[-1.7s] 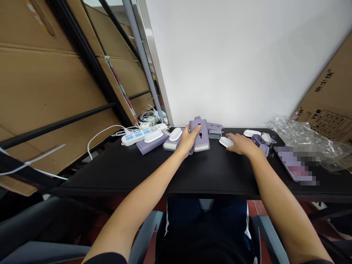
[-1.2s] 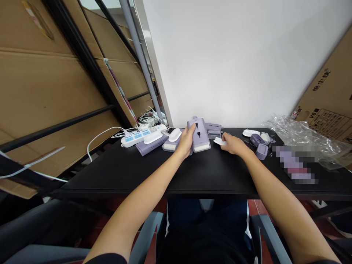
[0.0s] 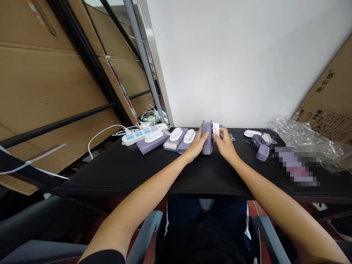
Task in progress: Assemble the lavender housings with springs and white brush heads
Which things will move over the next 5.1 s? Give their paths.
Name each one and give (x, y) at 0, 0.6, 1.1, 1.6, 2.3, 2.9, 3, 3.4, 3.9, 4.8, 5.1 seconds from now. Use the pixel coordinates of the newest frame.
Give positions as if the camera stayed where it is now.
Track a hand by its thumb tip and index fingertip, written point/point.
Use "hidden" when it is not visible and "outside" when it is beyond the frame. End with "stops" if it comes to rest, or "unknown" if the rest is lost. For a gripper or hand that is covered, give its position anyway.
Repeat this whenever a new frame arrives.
lavender perforated housing: (207, 137) (205, 137) (206, 137) (207, 138) (204, 136) (207, 141) (206, 141) (213, 138) (209, 129) stops
white brush head: (216, 130) (213, 128) (214, 130) (215, 133) (208, 131) (207, 132) (206, 132) (211, 130) (201, 133) (196, 132) (198, 132)
dark lavender oval insert: (257, 139) (257, 139) (257, 139) (257, 139) (257, 139) (257, 139) (257, 139) (257, 139) (251, 140) (242, 140) (239, 140)
left hand: (208, 131)/(209, 125) (206, 129)/(207, 121) (207, 129)/(208, 122) (207, 129)/(211, 123) (199, 125)/(208, 128) (202, 130)/(208, 131) (203, 131)/(208, 131) (208, 132)/(208, 124) (213, 141)/(198, 116) (210, 140)/(197, 118) (210, 141)/(199, 118)
right hand: (213, 134)/(215, 132) (212, 133)/(214, 132) (213, 136)/(216, 124) (214, 136)/(213, 123) (220, 129)/(217, 126) (220, 127)/(219, 132) (217, 129)/(218, 132) (218, 129)/(222, 132) (236, 121)/(234, 119) (242, 131)/(240, 132) (237, 135)/(237, 134)

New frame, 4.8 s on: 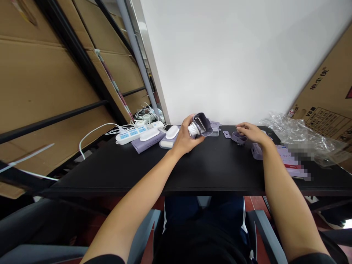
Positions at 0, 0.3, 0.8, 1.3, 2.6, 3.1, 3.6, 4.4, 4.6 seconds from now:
metal coil spring: hidden hidden hidden hidden (236, 127) (209, 145) (209, 140) (201, 131) (201, 131)
small flat lavender plate: (227, 134) (227, 134) (227, 134) (234, 132) (246, 112) (225, 119) (222, 120) (213, 130) (213, 129)
left hand: (207, 138)/(193, 115) (208, 139)/(195, 116) (208, 139)/(196, 116) (208, 140)/(199, 116) (205, 134)/(191, 112) (206, 136)/(207, 130) (205, 134)/(203, 133) (204, 131)/(201, 127) (204, 131)/(201, 126)
right hand: (238, 129)/(237, 129) (234, 132)/(234, 132) (225, 137)/(227, 135) (239, 132)/(235, 132) (238, 118)/(241, 116) (221, 125)/(225, 123) (219, 126)/(220, 124) (210, 135)/(210, 126) (211, 137)/(210, 126)

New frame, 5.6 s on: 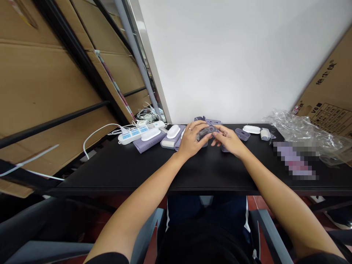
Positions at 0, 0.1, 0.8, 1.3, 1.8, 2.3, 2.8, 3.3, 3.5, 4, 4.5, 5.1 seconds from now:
metal coil spring: (203, 133) (203, 132) (195, 141) (196, 144) (199, 148) (202, 133) (194, 126) (195, 127) (197, 126) (195, 129) (200, 142) (208, 146)
right hand: (211, 133)/(207, 128) (211, 134)/(207, 129) (209, 135)/(206, 132) (209, 135)/(209, 136) (210, 135)/(211, 137) (208, 135)/(209, 135) (210, 134)/(204, 131) (210, 132)/(206, 135) (209, 133)/(207, 137) (210, 133)/(209, 135) (210, 133)/(210, 136) (210, 133)/(211, 137)

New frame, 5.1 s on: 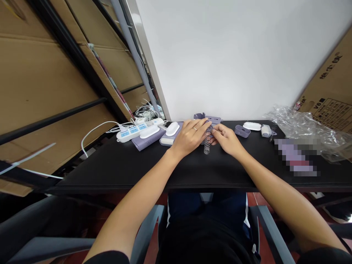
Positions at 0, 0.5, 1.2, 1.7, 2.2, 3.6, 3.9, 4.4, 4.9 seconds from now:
metal coil spring: (207, 144) (201, 125) (203, 142) (206, 153) (201, 136) (209, 120) (212, 125) (216, 113) (228, 115)
left hand: (207, 133)/(211, 123) (208, 134)/(209, 120) (210, 130)/(211, 125) (210, 129)/(209, 128) (211, 128)/(210, 130) (209, 134)/(207, 137) (209, 134)/(207, 138) (207, 130)/(207, 133) (210, 131)/(208, 135)
right hand: (209, 130)/(211, 134) (210, 129)/(211, 134) (213, 127)/(210, 129) (213, 130)/(209, 131) (213, 128)/(210, 136) (212, 131)/(215, 138) (212, 133)/(216, 140) (209, 133)/(212, 138) (209, 134)/(209, 126)

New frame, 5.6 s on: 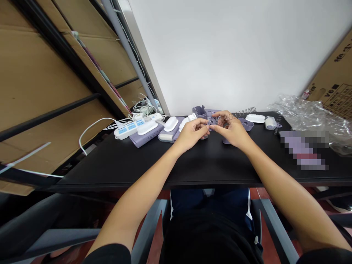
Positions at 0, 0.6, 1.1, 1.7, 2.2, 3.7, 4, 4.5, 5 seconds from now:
metal coil spring: (238, 114) (238, 117) (237, 119) (237, 120) (232, 131) (229, 134) (230, 132) (230, 128) (231, 126)

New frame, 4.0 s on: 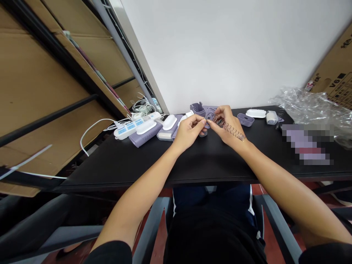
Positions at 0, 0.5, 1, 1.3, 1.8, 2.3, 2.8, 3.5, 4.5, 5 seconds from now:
metal coil spring: (229, 128) (229, 124) (229, 122) (230, 123) (230, 111) (214, 123) (218, 116) (202, 125) (211, 131) (214, 129)
small flat lavender plate: (209, 117) (207, 118) (208, 118) (209, 118) (209, 119) (208, 118) (212, 122) (209, 132) (203, 151) (204, 151)
lavender oval cap: (225, 138) (225, 138) (225, 138) (225, 138) (225, 138) (225, 138) (225, 138) (225, 138) (231, 115) (226, 117)
left hand: (209, 120)/(206, 124) (207, 120)/(204, 124) (209, 121)/(205, 125) (209, 121)/(206, 124) (209, 120)/(208, 121) (207, 119)/(207, 119) (213, 126)/(210, 119) (211, 127)/(209, 126) (217, 132)/(216, 136) (218, 133)/(216, 137)
right hand: (208, 123)/(214, 115) (207, 125)/(211, 117) (209, 124)/(213, 117) (210, 125)/(212, 117) (211, 122)/(212, 115) (211, 121)/(211, 109) (212, 114)/(212, 119) (241, 113)/(244, 113) (228, 109)/(226, 111) (227, 105)/(222, 111)

